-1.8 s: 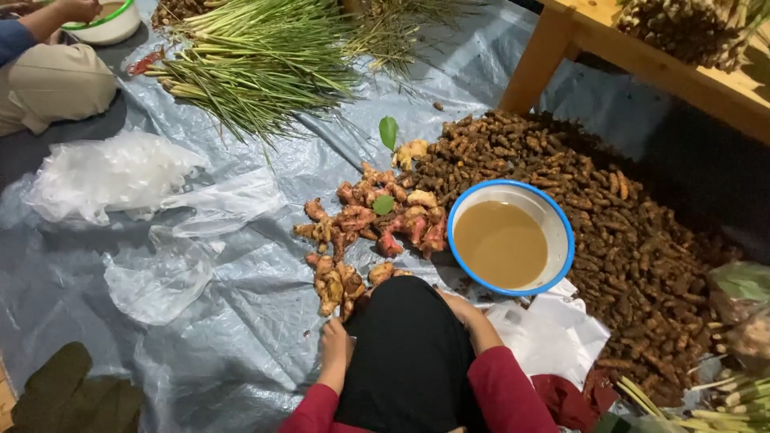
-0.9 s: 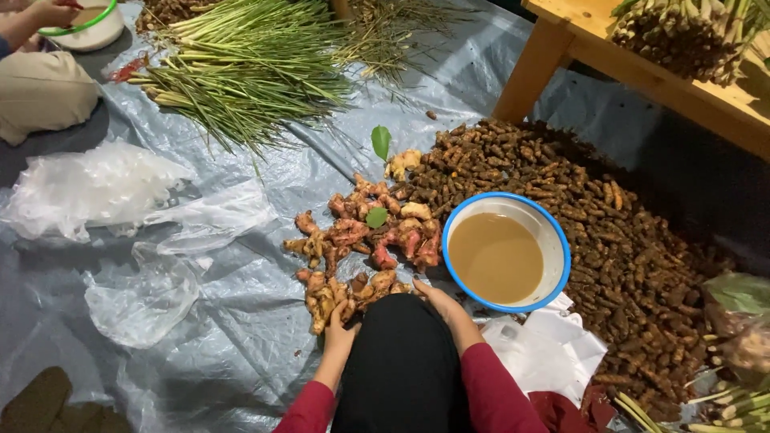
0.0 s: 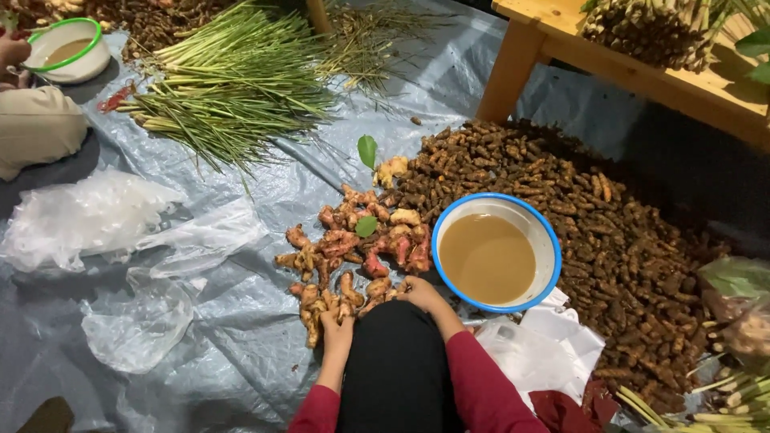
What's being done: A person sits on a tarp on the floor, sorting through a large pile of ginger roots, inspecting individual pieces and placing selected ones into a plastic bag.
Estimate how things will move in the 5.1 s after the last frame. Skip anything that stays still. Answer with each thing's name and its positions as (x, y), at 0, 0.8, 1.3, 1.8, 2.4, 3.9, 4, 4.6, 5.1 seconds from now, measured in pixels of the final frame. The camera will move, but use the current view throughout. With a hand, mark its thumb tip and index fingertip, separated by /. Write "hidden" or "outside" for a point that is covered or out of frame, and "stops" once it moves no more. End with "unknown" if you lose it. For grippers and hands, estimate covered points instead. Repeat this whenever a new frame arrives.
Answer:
pale knobby ginger root: (380, 289) (382, 290) (379, 283) (389, 252) (443, 290) (528, 360) (529, 361) (559, 374) (575, 367)
dark red cloth: (573, 409) (573, 409) (573, 409) (573, 409) (573, 409) (631, 416) (621, 407) (588, 416) (582, 427)
brownish ginger root clump: (350, 293) (358, 291) (357, 284) (365, 257) (370, 276) stops
left hand: (348, 315)/(338, 310) (359, 302)/(346, 294) (350, 313)/(327, 297) (352, 277)/(345, 266) (437, 297)/(436, 299) (510, 356)/(518, 365) (511, 357)/(519, 367) (536, 370)/(543, 360) (551, 356)/(566, 366)
right hand: (395, 298)/(399, 293) (388, 296)/(393, 285) (385, 293)/(377, 263) (386, 261)/(389, 243) (463, 289)/(464, 275) (680, 431)/(673, 418) (673, 432)/(660, 421) (632, 414)/(621, 400) (608, 423)/(601, 432)

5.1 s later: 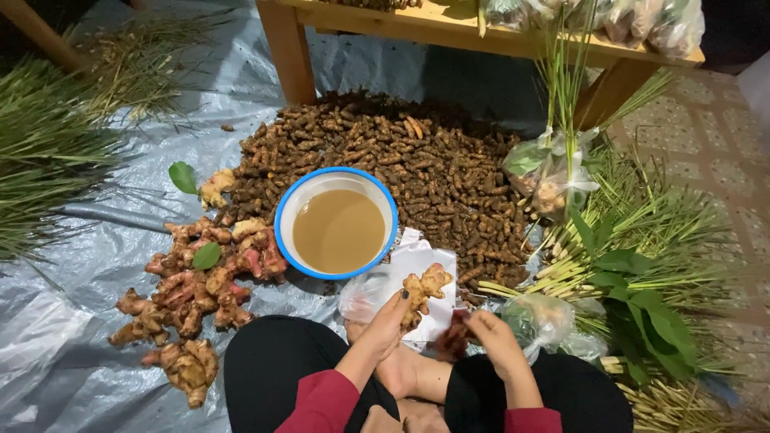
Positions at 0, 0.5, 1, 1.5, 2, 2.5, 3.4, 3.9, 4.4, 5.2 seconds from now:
pale knobby ginger root: (422, 292) (419, 308) (413, 325) (416, 325) (419, 325) (406, 323) (413, 310) (415, 322) (407, 318) (406, 306)
dark red cloth: (455, 334) (455, 311) (435, 309) (414, 323) (430, 310) (415, 321) (448, 309) (435, 310) (428, 314) (441, 317)
left hand: (405, 293)/(422, 294) (401, 310)/(413, 310) (404, 312)/(412, 326) (406, 311)/(413, 330) (410, 314)/(415, 325) (402, 310)/(408, 320) (387, 303)/(402, 315) (405, 313)/(408, 318) (399, 309)/(406, 315) (382, 301)/(399, 309)
right hand: (469, 320)/(468, 330) (470, 324)/(465, 295) (437, 317)/(444, 296) (411, 319)/(409, 304) (426, 303)/(418, 291) (420, 318)/(414, 305) (450, 291)/(436, 292) (443, 301)/(437, 299) (424, 307)/(424, 299) (431, 300)/(425, 308)

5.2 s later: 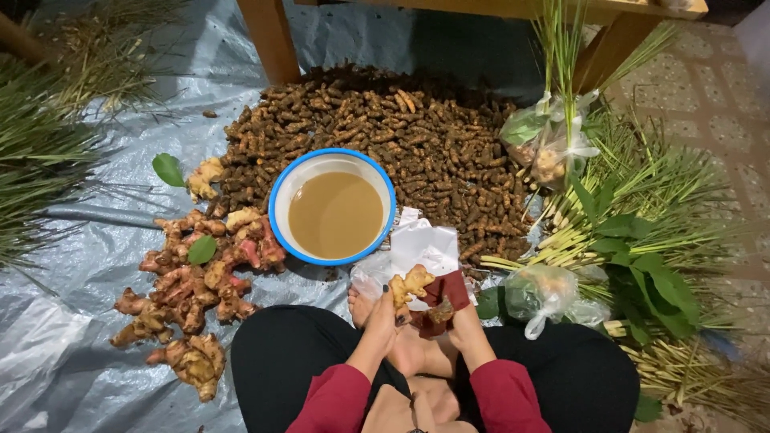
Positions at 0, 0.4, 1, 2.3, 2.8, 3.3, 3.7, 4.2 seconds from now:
pale knobby ginger root: (409, 287) (408, 288) (411, 288) (415, 299) (411, 296) (415, 302) (415, 293) (412, 293)
dark red cloth: (446, 297) (427, 302) (429, 303) (439, 294) (423, 303) (425, 289) (453, 288) (439, 294)
left hand: (384, 285)/(402, 292) (391, 287)/(406, 301) (395, 290)/(404, 308) (404, 297)/(409, 293) (404, 296)/(408, 316) (406, 305)/(413, 309) (391, 295)/(404, 294) (413, 310)/(395, 287)
right hand: (434, 281)/(429, 289) (420, 287)/(422, 290) (425, 292)/(425, 288) (435, 287)/(435, 279) (420, 301)/(423, 292) (430, 284)/(430, 290) (463, 274)/(450, 276) (431, 285)/(434, 286)

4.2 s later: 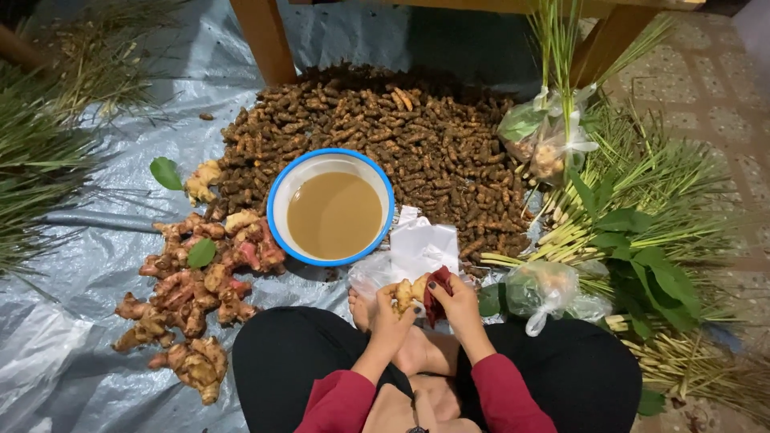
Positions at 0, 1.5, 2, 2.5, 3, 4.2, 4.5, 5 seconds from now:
dark red cloth: (437, 293) (431, 273) (449, 282) (436, 282) (437, 294) (435, 281) (447, 290) (439, 285)
left hand: (411, 310)/(393, 286) (411, 311)/(417, 317) (410, 310)/(418, 312) (410, 306)/(420, 308) (414, 310)/(420, 312) (412, 314)/(416, 322) (413, 311)/(418, 320) (417, 316)/(420, 313)
right hand: (428, 284)/(431, 285) (430, 278)/(428, 280) (459, 269)/(449, 264) (440, 289)/(429, 282) (437, 291)/(429, 283) (435, 285)/(434, 293) (460, 274)/(451, 274) (435, 290)/(429, 279)

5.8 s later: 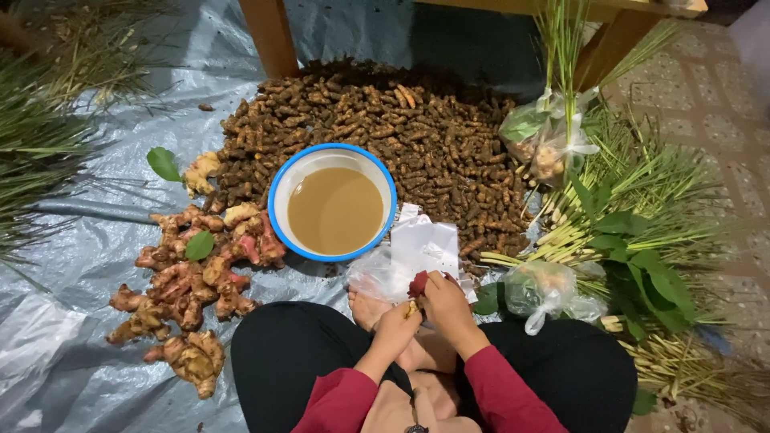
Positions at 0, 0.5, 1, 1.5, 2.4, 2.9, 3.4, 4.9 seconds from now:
pale knobby ginger root: (413, 307) (418, 291) (417, 290) (417, 293) (420, 298) (413, 292) (409, 281) (402, 300)
dark red cloth: (420, 285) (438, 287) (455, 286) (449, 297) (434, 293) (438, 305) (417, 302) (422, 305)
left hand: (416, 315)/(418, 315) (419, 306)/(421, 310) (416, 301)/(420, 310) (405, 293)/(415, 303) (420, 303)/(424, 318) (404, 287)/(407, 302) (401, 292)/(410, 312) (402, 291)/(404, 293)
right hand: (420, 297)/(414, 287) (438, 277)/(436, 279) (460, 292)/(451, 278) (463, 281)/(459, 273) (436, 278)/(434, 285) (450, 284)/(446, 282) (415, 290)/(419, 294) (418, 303)/(417, 297)

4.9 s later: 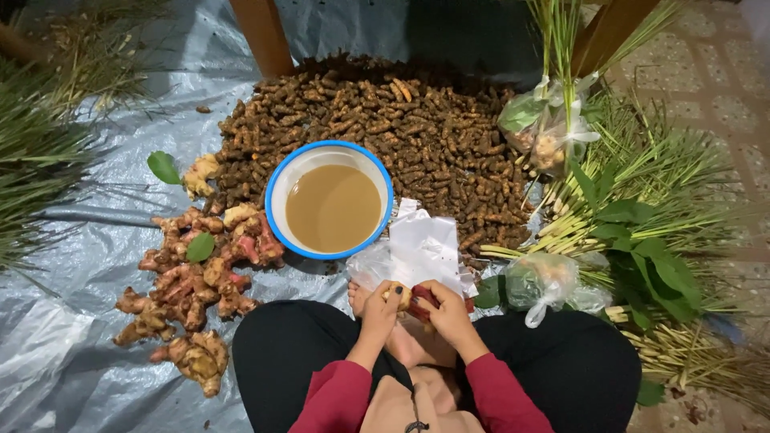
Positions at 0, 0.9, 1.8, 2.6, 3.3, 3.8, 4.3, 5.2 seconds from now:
pale knobby ginger root: (401, 296) (407, 301) (407, 296) (405, 301) (410, 301) (409, 281) stops
dark red cloth: (420, 301) (419, 297) (427, 299) (421, 298) (427, 295) (436, 291) (422, 288) (440, 293)
right hand: (417, 299)/(415, 293) (421, 283)/(421, 294) (425, 297)/(426, 285) (421, 304)/(419, 283) (430, 288)/(431, 290) (442, 278)/(438, 280) (416, 290)/(417, 289) (446, 276)/(444, 271)

